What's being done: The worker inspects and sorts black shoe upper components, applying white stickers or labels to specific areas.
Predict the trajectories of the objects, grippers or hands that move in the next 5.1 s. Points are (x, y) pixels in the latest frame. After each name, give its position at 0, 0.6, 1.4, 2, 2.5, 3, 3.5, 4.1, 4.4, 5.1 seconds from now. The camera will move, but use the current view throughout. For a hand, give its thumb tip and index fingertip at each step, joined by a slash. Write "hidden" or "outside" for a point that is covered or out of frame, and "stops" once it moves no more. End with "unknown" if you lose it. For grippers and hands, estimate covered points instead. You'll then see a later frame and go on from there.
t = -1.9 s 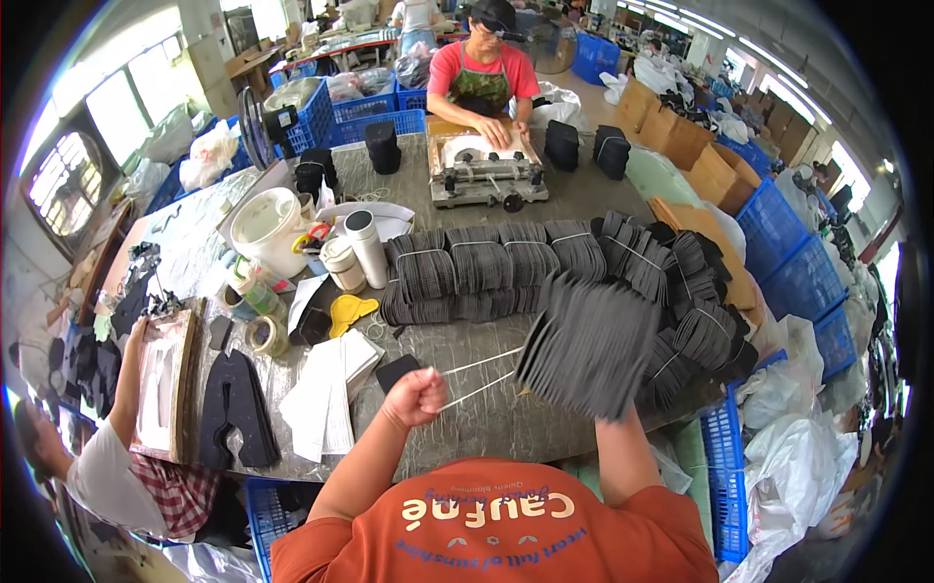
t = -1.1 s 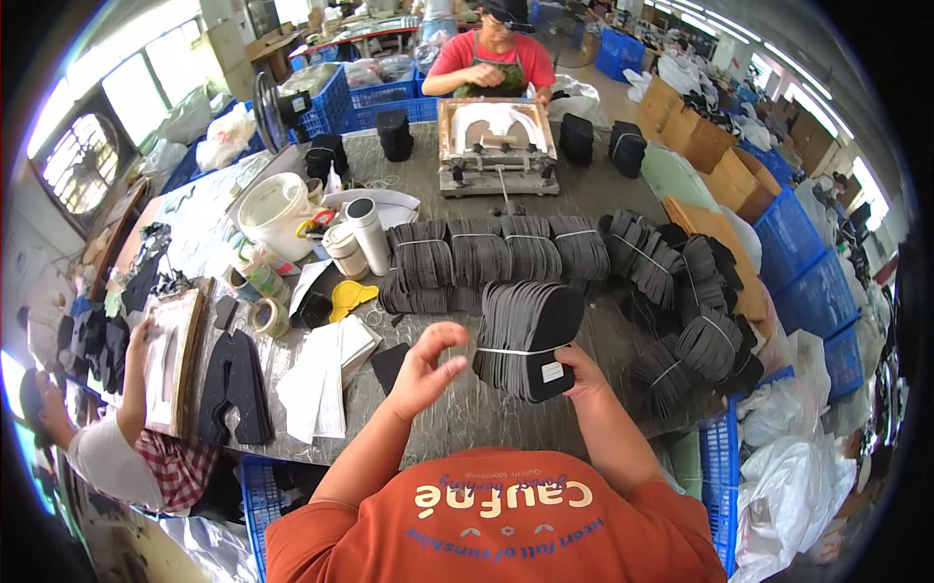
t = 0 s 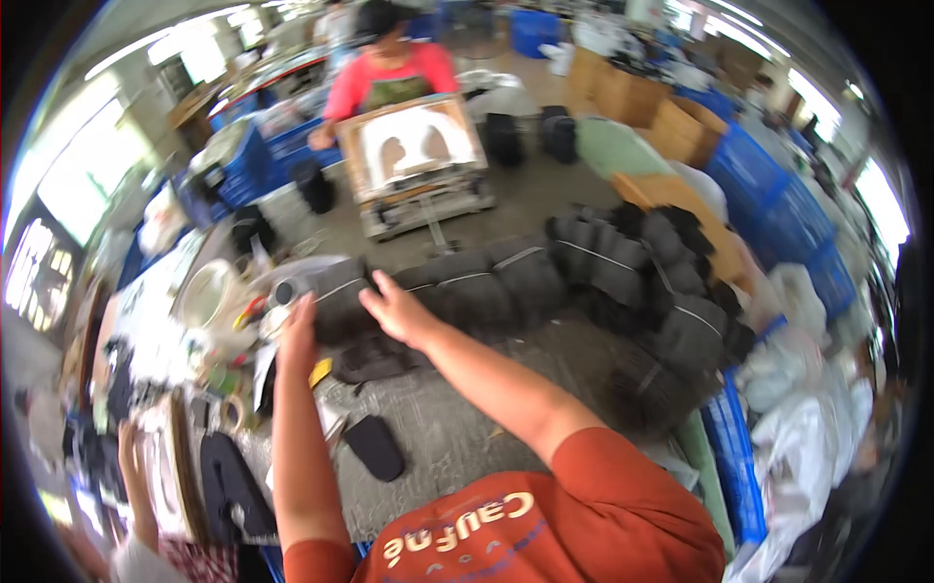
thick stack of black fabric pieces: (598, 258) (601, 255) (612, 279) (515, 454) (514, 457) (497, 453) (511, 453) (515, 461) (519, 453) (503, 458)
white rubber band: (598, 255) (600, 254) (614, 279) (511, 464) (473, 499) (468, 470) hidden hidden hidden hidden
left hand: (305, 300)/(311, 298) (330, 450)/(328, 446) (405, 432)/(404, 426) (510, 434)/(506, 441) (432, 471)/(440, 476) (456, 468)/(463, 475) (359, 432)/(337, 416) (500, 493)/(506, 446) (493, 490)/(500, 442) (488, 486)/(465, 447)
right hand: (364, 294)/(379, 277) (615, 280)/(653, 254) (659, 281)/(684, 230) (516, 425)/(505, 398) (537, 432)/(538, 406) (503, 470)/(511, 436) (544, 415)/(550, 411) (516, 420)/(522, 411) (546, 412)/(550, 405) (517, 450)/(531, 430)

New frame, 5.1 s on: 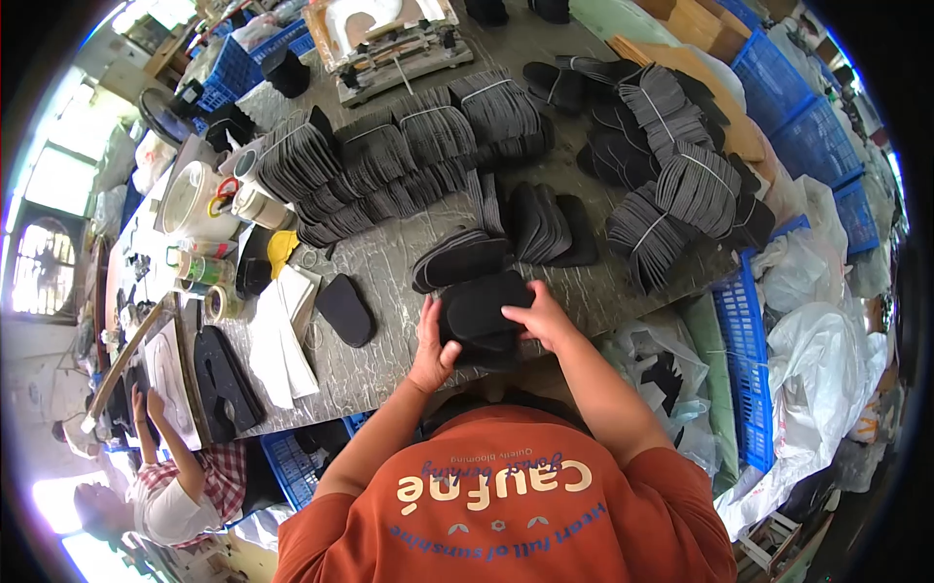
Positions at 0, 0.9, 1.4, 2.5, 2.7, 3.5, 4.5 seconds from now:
thick stack of black fabric pieces: (483, 316) (474, 336) (471, 337) (478, 331) (477, 331) (481, 334) (479, 368)
black tongue-shaped fabric piece: hidden (461, 273) (461, 273) (461, 273) (461, 273) (461, 273) (446, 322)
left hand: (469, 350)/(443, 305) (433, 322)/(428, 322) (416, 320)/(425, 318) (464, 352)/(456, 312) (456, 351)/(451, 312) (489, 372)/(458, 313) (464, 402)/(461, 356)
right hand: (502, 309)/(519, 290) (496, 363)/(504, 330) (495, 368)/(499, 295) (506, 355)/(506, 342) (505, 350)/(505, 333) (488, 357)/(490, 288) (466, 301)/(463, 291)

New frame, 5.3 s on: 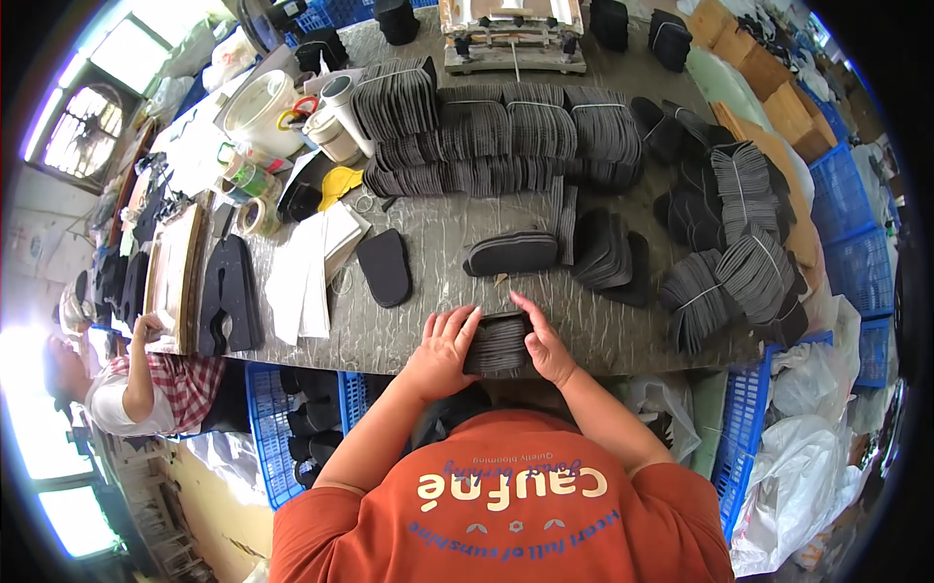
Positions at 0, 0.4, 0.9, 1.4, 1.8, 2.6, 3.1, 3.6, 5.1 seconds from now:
thick stack of black fabric pieces: (499, 343) (482, 336) (436, 308) (431, 315) stops
small stack of black fabric pieces: (511, 254) (511, 254) (499, 259) (536, 336) (544, 332) (545, 319) (548, 338) (539, 328) (434, 298)
small stack of black fabric pieces: (563, 219) (563, 219) (563, 219) (563, 219) (563, 219) (563, 219) (563, 219) (563, 219) (562, 327)
black tongue-shaped fabric piece: (502, 316) (488, 298) hidden hidden hidden hidden hidden hidden hidden
left hand: (475, 376)/(479, 309) (456, 342)/(453, 292) (416, 323)/(400, 300) (521, 340)/(524, 319) (518, 353)/(525, 299) (514, 349)/(523, 333) (516, 350)/(523, 324) (521, 332)/(529, 292) (524, 341)/(548, 299)
right hand: (526, 341)/(512, 299) (466, 412)/(500, 343) (535, 252)/(525, 234) (567, 353)/(566, 334) (576, 334)/(580, 290) (577, 300)/(570, 306) (583, 323)/(561, 312) (530, 367)/(560, 313) (591, 338)/(589, 286)

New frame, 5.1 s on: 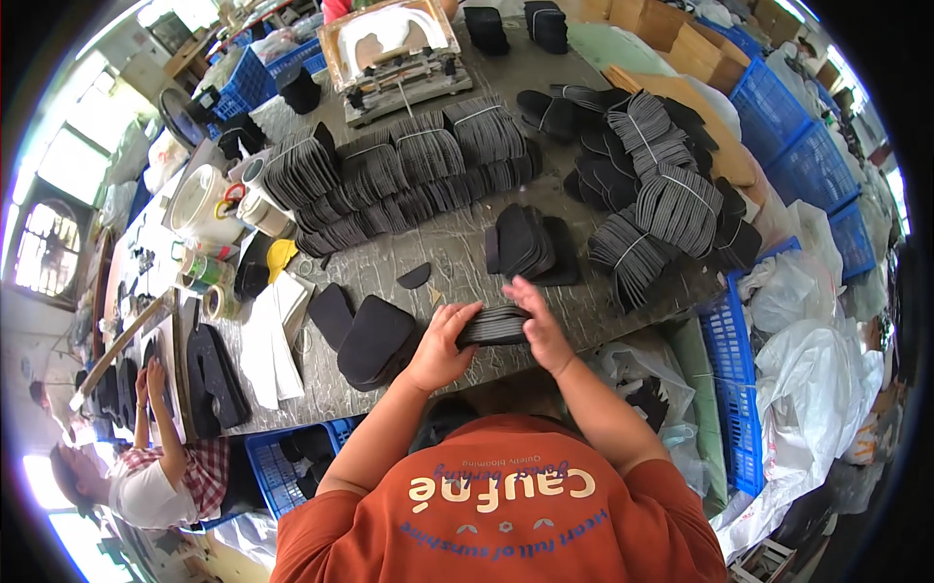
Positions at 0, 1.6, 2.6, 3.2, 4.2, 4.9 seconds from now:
thick stack of black fabric pieces: (376, 344) (410, 330) (407, 333) (407, 333) (389, 325) (291, 304)
small stack of black fabric pieces: (493, 325) (404, 322) (398, 328) (398, 328) hidden hidden
black tongue-shaped fabric piece: (331, 313) (331, 313) (331, 313) (340, 315) (339, 277) (339, 277)
small half-round black scrap: (414, 275) hidden (452, 300) (642, 339) hidden hidden
white label sheet: hidden hidden hidden (285, 347) (276, 348) (318, 334)
black tongue-shaped fabric piece: hidden (401, 322) (398, 328) (398, 328) (397, 316) (296, 301)
left hand: (472, 350)/(478, 305) (355, 344)/(401, 328) (357, 360)/(359, 358) (346, 322)/(323, 318) (283, 327)/(264, 325) (309, 312)/(313, 320)
right hand: (527, 327)/(517, 281) (409, 312)/(415, 287) (464, 305)/(462, 304) (634, 351)/(645, 330) (446, 369)/(411, 323) (335, 342)/(334, 325)

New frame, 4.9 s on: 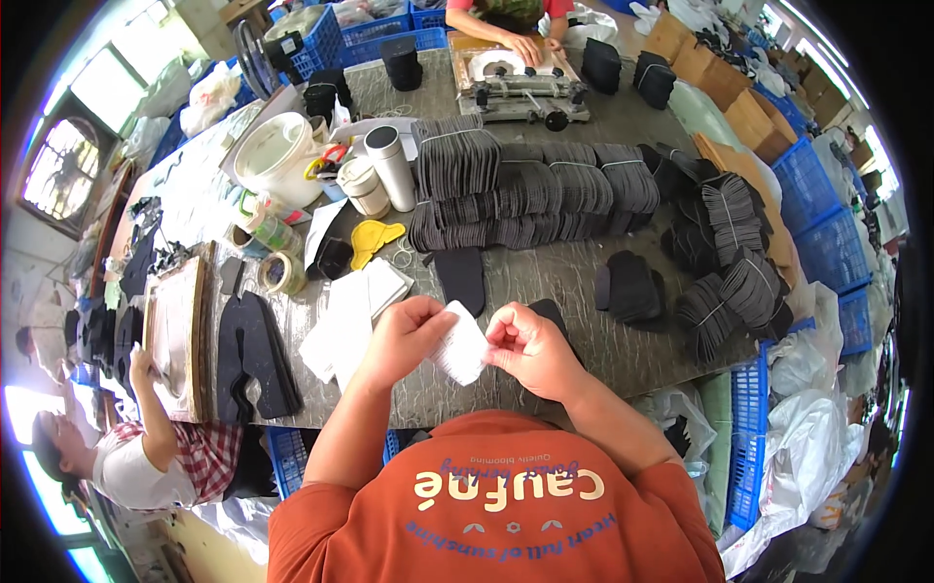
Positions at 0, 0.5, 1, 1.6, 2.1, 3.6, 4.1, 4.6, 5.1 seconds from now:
thick stack of black fabric pieces: (550, 321) (550, 321) (550, 321) (550, 321) (550, 321) (538, 345) (541, 359) (483, 358) (483, 358)
white label sheet: (460, 344) (469, 368) (493, 409) (493, 406) (497, 402) (489, 380) (489, 383) (463, 372) (461, 397)
small white sticker: hidden (526, 358) (534, 334) (530, 332) (529, 330) (592, 320) (588, 338) stops
black tongue-shaped fabric piece: (549, 316) (549, 316) (549, 316) (549, 316) (549, 316) (573, 348) (597, 351) stops
black tongue-shaped fabric piece: hidden hidden hidden hidden hidden (532, 349) (533, 360) (490, 357) (490, 357)
left hand: (446, 317)/(445, 325) (468, 337)/(460, 344) (510, 393)/(500, 383) (514, 391)/(507, 380) (519, 384)/(511, 375) (507, 362)/(503, 359) (496, 368)/(492, 367) (450, 351)/(445, 357) (461, 365)/(455, 381)
right hand: (481, 356)/(486, 339) (532, 360)/(533, 357) (546, 332)/(543, 332) (545, 332)/(544, 332) (544, 331)/(554, 309) (603, 307)/(607, 311) (535, 352)/(531, 327) (508, 360)/(517, 340) (479, 389)/(485, 382)

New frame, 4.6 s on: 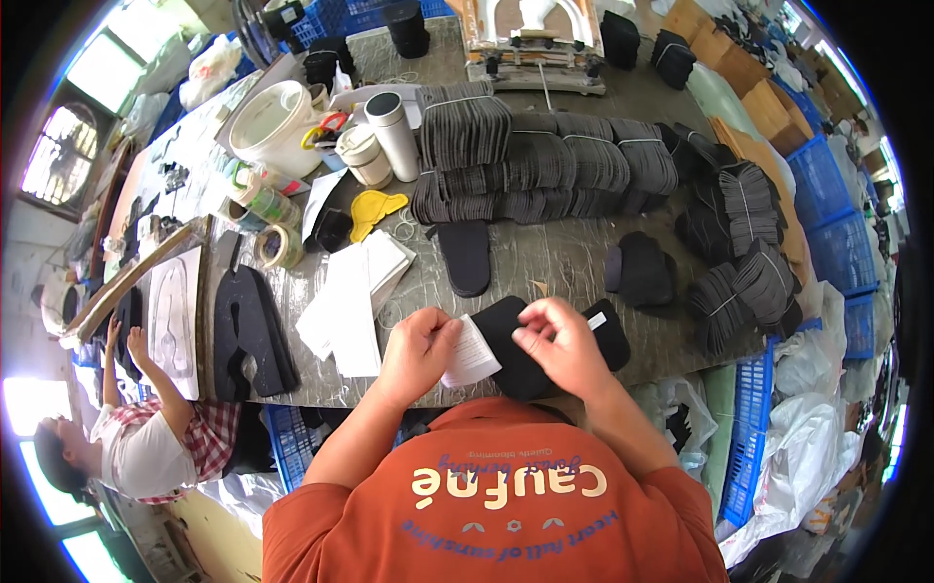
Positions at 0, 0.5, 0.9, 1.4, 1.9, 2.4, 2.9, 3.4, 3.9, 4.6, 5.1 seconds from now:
white label sheet: (466, 353) (462, 379) (471, 396) (475, 398) (479, 398) (483, 384) (476, 378) (472, 378) (484, 402) (487, 406) (494, 401)
small white sticker: hidden (483, 362) (511, 327) (501, 331) (502, 329) (507, 327) (598, 306) (588, 314) stops
black tongue-shaped fabric piece: (511, 343) (511, 343) (511, 343) (511, 343) (511, 343) (501, 348) (594, 329) stops
small white sticker: hidden hidden hidden hidden hidden hidden hidden (484, 358) (510, 336) (501, 330) (500, 326)
left hand: (453, 330)/(447, 336) (464, 344)/(457, 361) (477, 388)/(469, 379) (479, 389)/(474, 381) (485, 385)/(481, 374) (480, 365)/(480, 365) (481, 358)/(475, 355) (468, 353)/(465, 360) (473, 375)/(466, 373) (488, 383)/(482, 376) (491, 379)/(484, 371)
right hand: (513, 341)/(524, 320) (481, 372)/(488, 365) (519, 321)/(519, 319) (511, 324)/(511, 322) (512, 324)/(528, 289) (518, 304)/(525, 301) (611, 290)/(620, 286) (480, 372)/(488, 356) (521, 329)/(524, 331) (514, 325)/(515, 328) (513, 323)/(529, 305)

